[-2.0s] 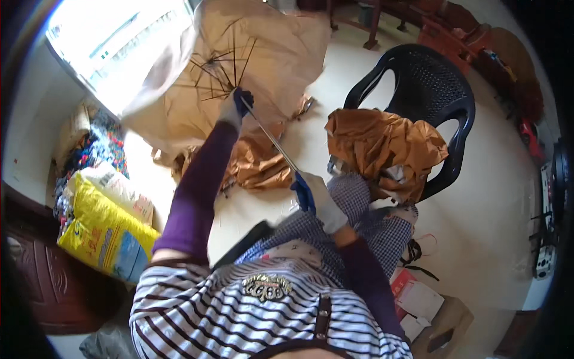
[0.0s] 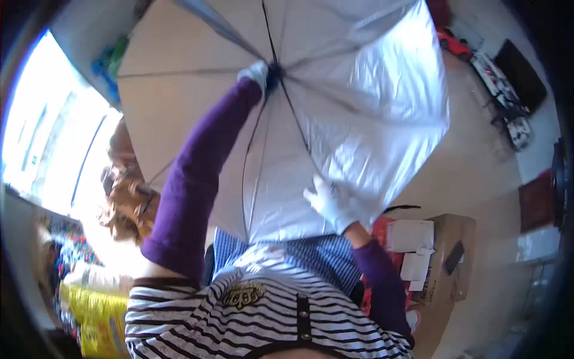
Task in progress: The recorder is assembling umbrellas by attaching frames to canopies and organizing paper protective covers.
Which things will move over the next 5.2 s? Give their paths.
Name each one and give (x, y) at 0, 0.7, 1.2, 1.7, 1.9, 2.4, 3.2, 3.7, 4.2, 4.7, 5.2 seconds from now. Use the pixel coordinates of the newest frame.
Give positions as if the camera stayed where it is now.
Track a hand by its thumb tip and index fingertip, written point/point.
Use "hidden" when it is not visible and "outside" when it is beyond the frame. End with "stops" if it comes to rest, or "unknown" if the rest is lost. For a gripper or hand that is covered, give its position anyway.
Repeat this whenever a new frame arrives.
brown umbrella with silver lining: (283, 99) (310, 91) (299, 92) (267, 61) (275, 60) (296, 113) (292, 114) (291, 135) (296, 139) (292, 126) (293, 112)
left hand: (278, 71)/(273, 74) (310, 84)/(307, 90) (300, 80)/(299, 86) (267, 55)/(260, 54) (255, 24)/(253, 30) (290, 78)/(288, 82) (379, 211)/(387, 196) (366, 219)/(365, 212) (323, 206)/(332, 185) (283, 173)/(264, 155) (282, 162)/(276, 154)
right hand: (309, 193)/(318, 177) (338, 157)/(342, 147) (341, 143)/(346, 130) (411, 130)/(410, 136) (455, 127)/(455, 125) (385, 200)/(383, 201) (396, 203)/(395, 200) (398, 203)/(397, 202) (413, 200)/(410, 197) (326, 171)/(336, 159) (318, 160)/(327, 150)

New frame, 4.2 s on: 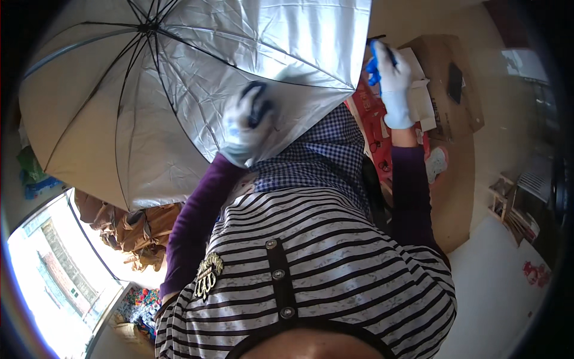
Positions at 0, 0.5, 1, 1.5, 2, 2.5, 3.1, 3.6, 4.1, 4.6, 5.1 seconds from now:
brown umbrella with silver lining: (184, 76) (179, 62) (172, 48) (163, 48) (170, 42) (174, 54) (175, 62) (182, 78) (180, 73) (169, 71) (180, 79)
red tagging gun: (395, 152) (395, 152) (395, 152) (395, 152) (395, 152) (395, 152) (395, 152) (395, 152) (395, 152) (394, 142) outside
left hand: (270, 113)/(261, 86) (211, 107)/(182, 107) (203, 97)/(191, 95) (192, 98)/(188, 99) (209, 100)/(196, 97) (203, 106)/(190, 105) (206, 103)/(195, 103) (203, 105)/(188, 103) (195, 107)/(183, 105) (191, 107)/(182, 103) (201, 100)/(191, 97)
right hand: (377, 47)/(371, 44) (248, 74)/(249, 53) (234, 66)/(235, 50) (236, 31)/(234, 28) (235, 42)/(232, 40) (223, 33)/(223, 20) outside outside (370, 132)/(380, 125) (376, 129)/(383, 129) (275, 57)/(247, 26)

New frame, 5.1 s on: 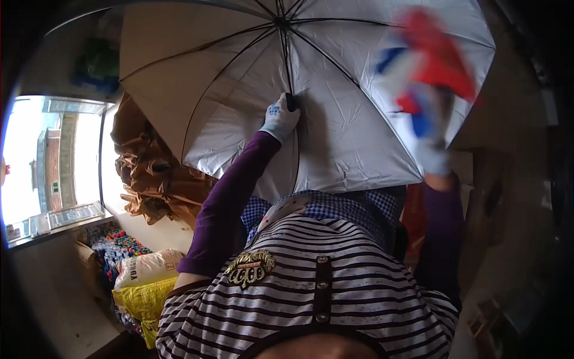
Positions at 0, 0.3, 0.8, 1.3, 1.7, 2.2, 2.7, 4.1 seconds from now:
brown umbrella with silver lining: (291, 76) (300, 66) (299, 72) (300, 70) (302, 70) (305, 70) (305, 71) (298, 69)
red tagging gun: (430, 67) (313, 76) (325, 72) (321, 70) (314, 72) (314, 75) (323, 73) (314, 71)
left hand: (299, 107)/(291, 98) (302, 107)/(292, 98) (289, 104)/(280, 91) (295, 105)/(287, 98) (283, 93)/(282, 85) (290, 78)/(287, 76) (283, 77)/(283, 78) (294, 81)/(294, 84)
right hand: (411, 121)/(403, 84) (305, 82)/(304, 83) (315, 77)/(313, 82) (310, 76)/(311, 80) (306, 74)/(305, 82) (303, 80)/(302, 85) (315, 91)/(312, 77) (309, 72)/(302, 80)

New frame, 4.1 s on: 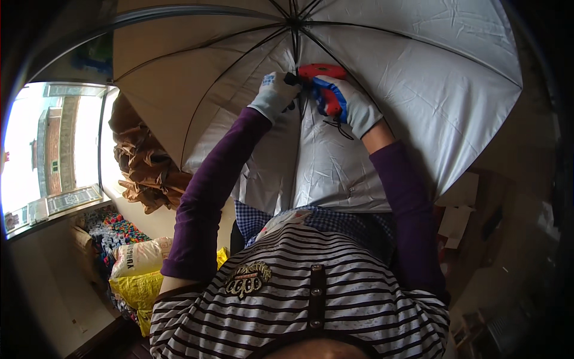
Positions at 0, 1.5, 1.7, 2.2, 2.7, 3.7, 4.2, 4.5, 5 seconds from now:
red tagging gun: (323, 79) (325, 71) (329, 72) (325, 70) (325, 69) (323, 89) (336, 63) (325, 57) (320, 72)
left hand: (300, 86)/(299, 88) (294, 73)/(292, 69) (291, 72)/(294, 69) (294, 73)/(299, 73) (294, 73)/(298, 73) (267, 47)/(262, 43) (246, 50)/(241, 44) (245, 48)/(237, 40) (296, 77)/(294, 70)
right hand: (317, 76)/(308, 84) (320, 73)/(313, 76) (326, 71)/(314, 71) (318, 79)/(312, 71) (319, 70)/(313, 74) (321, 83)/(309, 89) (326, 62)/(325, 65) (313, 57)/(311, 64) (309, 76)/(309, 83)

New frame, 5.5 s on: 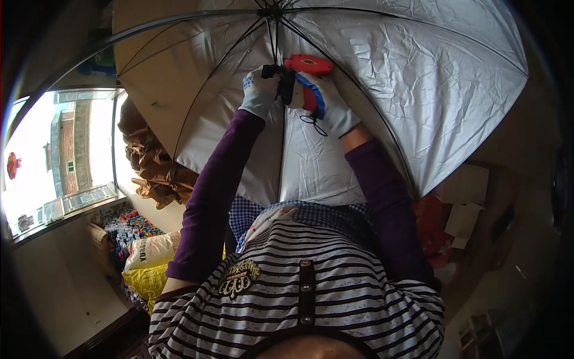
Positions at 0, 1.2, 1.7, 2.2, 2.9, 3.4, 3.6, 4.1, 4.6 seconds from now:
brown umbrella with silver lining: (300, 72) (297, 70) (297, 64) (294, 59) (300, 63) (303, 62) stops
red tagging gun: (308, 71) (306, 70) (308, 70) (303, 87) (315, 54) (311, 58) (310, 61) (306, 66) (314, 64)
left hand: (276, 75)/(277, 71) (283, 76)/(283, 75) (286, 76)/(285, 78) (247, 54)/(242, 50) (246, 58)/(231, 47) (294, 95)/(278, 82) (289, 90)/(285, 83) (279, 67)/(279, 64) (281, 68)/(283, 68)
right hand: (304, 73)/(295, 70) (301, 71)/(293, 70) (301, 68)/(293, 73) (302, 79)/(289, 82) (303, 57)/(306, 53) (302, 64)/(305, 72) (299, 67)/(302, 74) (296, 70)/(298, 74) (309, 61)/(300, 61)

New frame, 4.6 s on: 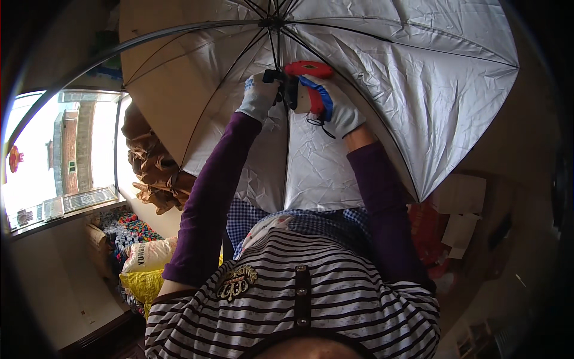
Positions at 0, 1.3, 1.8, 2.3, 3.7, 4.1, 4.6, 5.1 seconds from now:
brown umbrella with silver lining: (300, 76) (293, 79) (292, 80) (294, 64) (297, 85) (300, 84) (302, 87) (297, 88)
red tagging gun: (309, 76) (308, 77) (303, 76) (305, 69) (317, 92) (301, 83) (302, 87) (306, 85)
left hand: (278, 80)/(280, 80) (275, 80)/(278, 82) (277, 81)/(279, 79) (272, 67)/(264, 63) (281, 108)/(274, 101) (276, 89)/(271, 85) (274, 87)/(272, 83) (272, 86)/(269, 87)
right hand: (305, 73)/(296, 74) (303, 79)/(297, 78) (298, 74)/(290, 79) (296, 75)/(287, 74) (308, 97)/(311, 90) (289, 86)/(289, 92) (292, 88)/(288, 89) (303, 86)/(292, 86)

